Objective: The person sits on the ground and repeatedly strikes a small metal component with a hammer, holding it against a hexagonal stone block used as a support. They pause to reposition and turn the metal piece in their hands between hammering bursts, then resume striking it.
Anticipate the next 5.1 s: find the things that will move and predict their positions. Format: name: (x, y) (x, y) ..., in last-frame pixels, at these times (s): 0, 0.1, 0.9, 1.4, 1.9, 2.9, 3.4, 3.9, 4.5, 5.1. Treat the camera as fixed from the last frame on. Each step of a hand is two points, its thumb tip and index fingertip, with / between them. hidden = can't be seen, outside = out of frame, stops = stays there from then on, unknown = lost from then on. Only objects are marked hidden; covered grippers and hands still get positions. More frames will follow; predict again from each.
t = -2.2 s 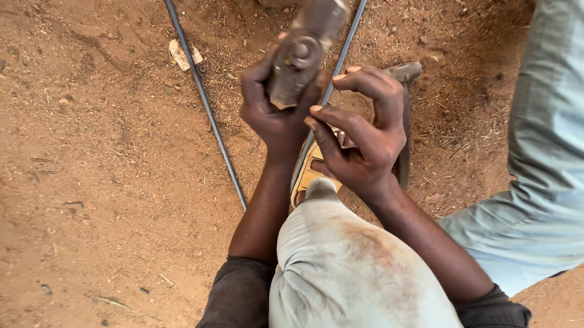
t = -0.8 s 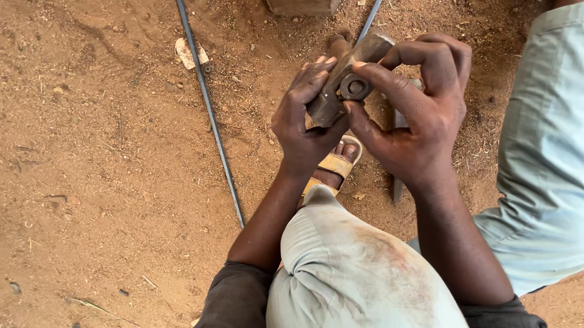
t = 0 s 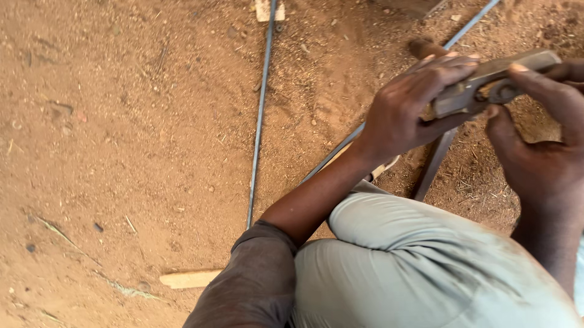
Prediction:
wooden-handled hammer with bolt and washer in its head: (491, 84) (496, 80) (492, 57) (483, 51) (490, 47) (516, 34) (491, 56) (467, 75) (497, 63) (519, 47)
left hand: (472, 120)/(468, 69) (477, 115)/(474, 64) (370, 122)/(370, 106) (319, 109)/(319, 106) (378, 117)/(387, 117) (373, 118)/(382, 117) (421, 134)/(424, 125) (432, 101)/(429, 98) (489, 63)/(492, 52) (514, 48)/(508, 36)
right hand: (501, 120)/(519, 92) (509, 118)/(525, 87) (535, 73)/(519, 66) (536, 79)/(531, 70) (546, 87)/(553, 79) (539, 44)/(552, 30) (501, 71)/(526, 52) (473, 89)/(497, 72) (489, 71)/(511, 53) (521, 50)/(529, 32)

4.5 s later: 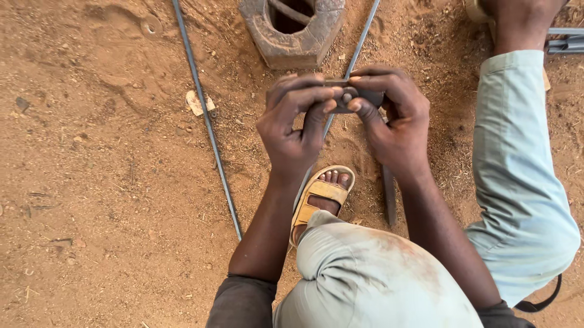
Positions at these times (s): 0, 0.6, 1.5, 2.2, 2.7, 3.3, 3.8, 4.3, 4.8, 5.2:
wooden-handled hammer with bolt and washer in its head: (345, 96) (355, 79) (352, 43) (360, 44) (352, 46) (359, 36) (369, 38) (373, 40) (374, 40) (380, 44)
small metal-handled sledgehammer: (388, 178) (388, 178) (388, 178) (388, 178) (390, 154) (398, 135) (432, 126) (417, 117) (417, 108) (429, 113)
left hand: (336, 99)/(331, 93) (347, 83)/(340, 76) (341, 36)/(345, 31) (349, 43)/(357, 31) (342, 48)/(346, 37) (352, 39)/(354, 24) (370, 40)/(371, 21) (375, 39)/(377, 23) (376, 39)/(376, 17) (377, 47)/(377, 29)
right hand: (348, 100)/(355, 83) (359, 79)/(360, 65) (361, 41)/(359, 25) (370, 30)/(362, 5) (396, 130)/(395, 135) (390, 155)/(394, 156) (425, 152)/(428, 132) (412, 137)/(424, 122) (418, 134)/(429, 126) (425, 143)/(437, 125)

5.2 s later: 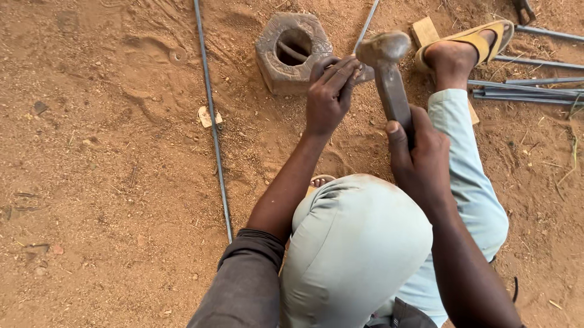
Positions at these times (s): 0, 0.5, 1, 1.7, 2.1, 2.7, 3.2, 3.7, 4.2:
small metal-handled sledgehammer: (391, 87) (394, 81) (393, 86) (404, 69) (407, 64) (388, 84) (396, 80) (423, 73) (417, 73)
right hand: (391, 124)/(398, 116) (391, 114)/(404, 113) (400, 120)/(413, 118) (403, 110)/(415, 105) (406, 108)/(418, 109) (398, 108)/(414, 112) (405, 114)/(418, 120) (424, 116)/(432, 116) (408, 112)/(421, 113)

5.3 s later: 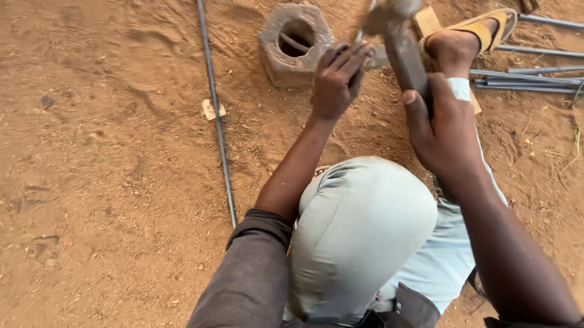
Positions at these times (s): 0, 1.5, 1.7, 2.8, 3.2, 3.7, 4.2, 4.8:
wooden-handled hammer with bolt and washer in its head: (371, 57) (353, 60) (353, 60) (333, 45) (324, 41) (328, 44) (342, 52) (343, 49)
small metal-handled sledgehammer: (405, 56) (394, 120) (372, 141) (360, 150) (360, 146) (398, 96) (376, 69) (397, 65)
left hand: (366, 61)/(367, 48) (358, 78)/(351, 46) (360, 80)/(350, 47) (342, 56)/(328, 26) (336, 60)/(327, 21) (359, 57)/(328, 20) (367, 63)/(346, 31) (369, 60)/(345, 27)
right hand: (414, 98)/(423, 97) (391, 139)/(388, 147) (371, 153)/(370, 165) (364, 164)/(365, 167) (373, 149)/(372, 153) (394, 126)/(387, 131) (374, 98)/(370, 104) (392, 103)/(391, 112)

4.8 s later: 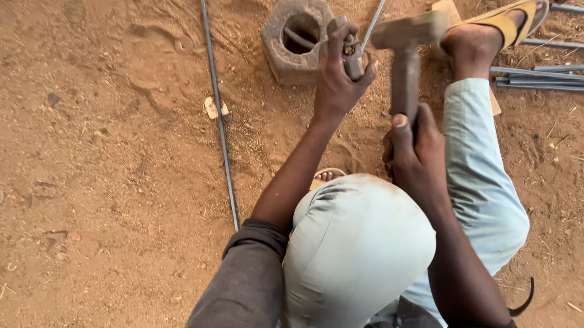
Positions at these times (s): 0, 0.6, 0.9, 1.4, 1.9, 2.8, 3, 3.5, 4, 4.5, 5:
wooden-handled hammer with bolt and washer in its head: (349, 49) (354, 54) (350, 50) (340, 51) (341, 54) (332, 44) (351, 52) (363, 53) (360, 56) (351, 70) (356, 78)
small metal-handled sledgehammer: (406, 73) (417, 75) (438, 79) (442, 67) (449, 59) (445, 72) (437, 56) (456, 52) (429, 80) (379, 144) (378, 153)
left hand: (378, 61)/(352, 26) (374, 63)/(354, 30) (370, 61)/(350, 27) (364, 61)/(341, 27) (363, 60)/(342, 29) (361, 50)/(324, 17) (377, 57)/(343, 25) (386, 59)/(357, 27) (383, 64)/(353, 30) (379, 87)/(355, 49) (379, 91)/(359, 57)
right hand: (398, 115)/(398, 123) (394, 112)/(403, 112) (410, 120)/(412, 122) (415, 111)/(420, 109) (421, 105)/(427, 102) (434, 104)/(441, 110) (419, 100)/(434, 102) (435, 97)/(436, 100) (421, 118)/(419, 121) (386, 151)/(396, 145) (375, 82)/(376, 77)

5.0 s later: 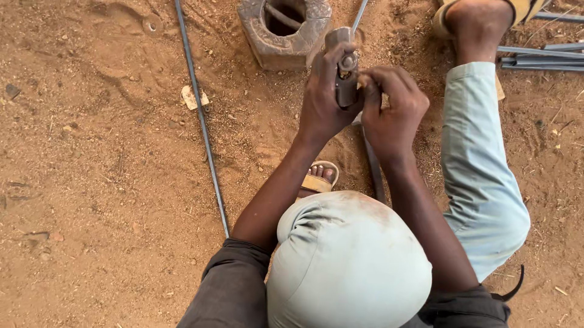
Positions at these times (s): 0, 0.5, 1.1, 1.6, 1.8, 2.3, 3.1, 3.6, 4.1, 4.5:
wooden-handled hammer with bolt and washer in its head: (345, 68) (336, 70) (325, 65) (320, 68) (323, 74) (327, 78) (333, 79) (344, 72) (314, 107) outside
left hand: (371, 83)/(348, 43) (358, 85)/(341, 46) (347, 87)/(332, 45) (342, 92)/(326, 52) (343, 95)/(328, 57) (348, 100)/(333, 59) (354, 100)/(336, 61) (363, 92)/(345, 55) (295, 127)/(265, 99) (284, 179)/(262, 163)
right hand: (366, 75)/(366, 69) (437, 30)/(434, 39) (351, 173)/(353, 172) (367, 162)/(368, 154) (363, 156)/(364, 145) (369, 158)/(359, 149) (358, 153)/(356, 144) (325, 147)/(321, 141) (365, 86)/(337, 90) outside

